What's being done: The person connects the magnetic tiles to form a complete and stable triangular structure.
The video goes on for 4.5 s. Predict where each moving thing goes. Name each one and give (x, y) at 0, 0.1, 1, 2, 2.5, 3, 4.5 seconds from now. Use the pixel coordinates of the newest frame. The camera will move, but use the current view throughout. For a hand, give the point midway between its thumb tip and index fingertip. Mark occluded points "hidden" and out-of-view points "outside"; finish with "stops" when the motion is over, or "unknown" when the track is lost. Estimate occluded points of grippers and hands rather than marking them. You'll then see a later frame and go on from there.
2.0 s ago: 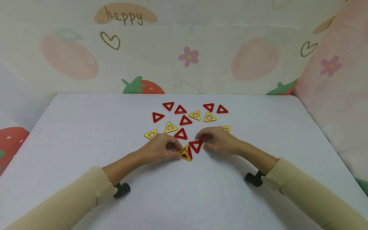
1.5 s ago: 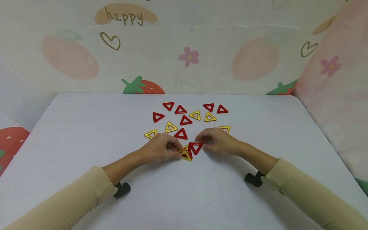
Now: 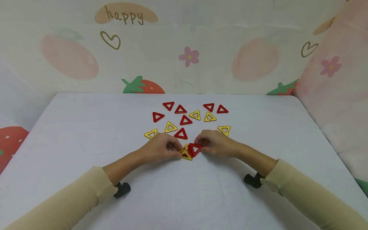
yellow and red magnetic tile pyramid: (186, 153) (186, 153) (185, 153) (186, 153) (186, 154) (186, 154) (187, 168)
red triangle tile with yellow back: (195, 149) (195, 150) (192, 151) (190, 152) (191, 152) (190, 153) (192, 168)
right hand: (194, 145) (194, 145) (190, 146) (189, 149) (189, 150) (188, 149) (188, 164)

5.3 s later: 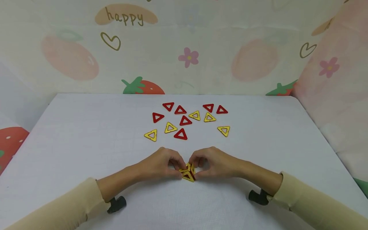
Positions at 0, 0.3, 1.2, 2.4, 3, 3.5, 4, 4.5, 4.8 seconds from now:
yellow triangle tile with red back: (151, 135) (151, 135) (151, 135) (151, 135) (151, 135) (152, 136) (157, 138) (160, 140) (162, 140)
left hand: (182, 169) (182, 171) (181, 170) (150, 131) (151, 132) (153, 133) (157, 135) (160, 136) (162, 137)
right hand: (189, 168) (190, 170) (191, 166) (186, 132) (184, 130) (181, 131) stops

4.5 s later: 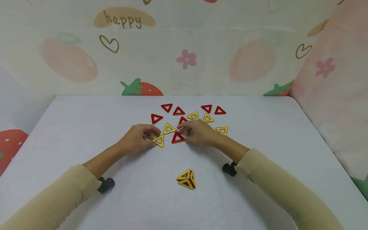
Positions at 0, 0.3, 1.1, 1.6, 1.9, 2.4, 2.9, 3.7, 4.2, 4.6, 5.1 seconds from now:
red triangle tile: (178, 138) (178, 139) (176, 140) (175, 140) (175, 140) (175, 141) (174, 140) (171, 142) stops
left hand: (159, 137) (160, 138) (163, 138) (164, 138) (164, 138) (164, 137) (164, 135) (167, 136) stops
right hand: (179, 133) (179, 133) (177, 134) (177, 135) (176, 135) (175, 135) (175, 135) (172, 136) (172, 136) (171, 130) (166, 122)

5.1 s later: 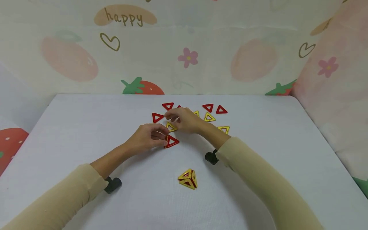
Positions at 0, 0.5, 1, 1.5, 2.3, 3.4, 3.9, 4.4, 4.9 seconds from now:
yellow triangle tile with red back: (171, 128) (171, 128) (171, 129) (174, 131) (176, 135) (177, 136) (176, 137) (174, 136) (173, 138)
right hand: (168, 121) (167, 122) (168, 124) (172, 126) (175, 128) (175, 131) (174, 132) (173, 133) (173, 138)

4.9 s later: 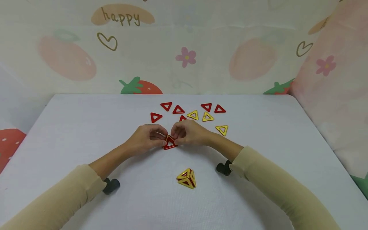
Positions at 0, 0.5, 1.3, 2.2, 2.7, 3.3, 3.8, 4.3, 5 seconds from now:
yellow triangle tile: (222, 130) (222, 130) (222, 130) (222, 130) (222, 130) (222, 130) (222, 130) (220, 130) (210, 133)
right hand: (172, 138) (174, 138) (175, 137) (183, 135) (200, 130) (216, 126) (219, 126) (216, 127) (205, 130)

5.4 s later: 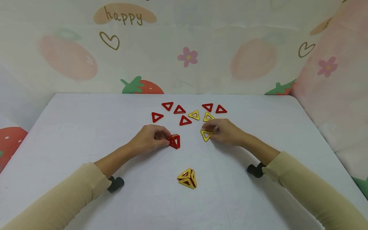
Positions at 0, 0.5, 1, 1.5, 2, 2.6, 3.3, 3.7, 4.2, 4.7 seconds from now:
yellow triangle tile: (206, 135) (201, 136) (196, 138) (192, 139) (187, 140) (184, 141) (184, 141) (184, 141) stops
right hand: (202, 132) (197, 133) (193, 135) (188, 136) (185, 136) (184, 137) (183, 137) (182, 136) (182, 134) (177, 135)

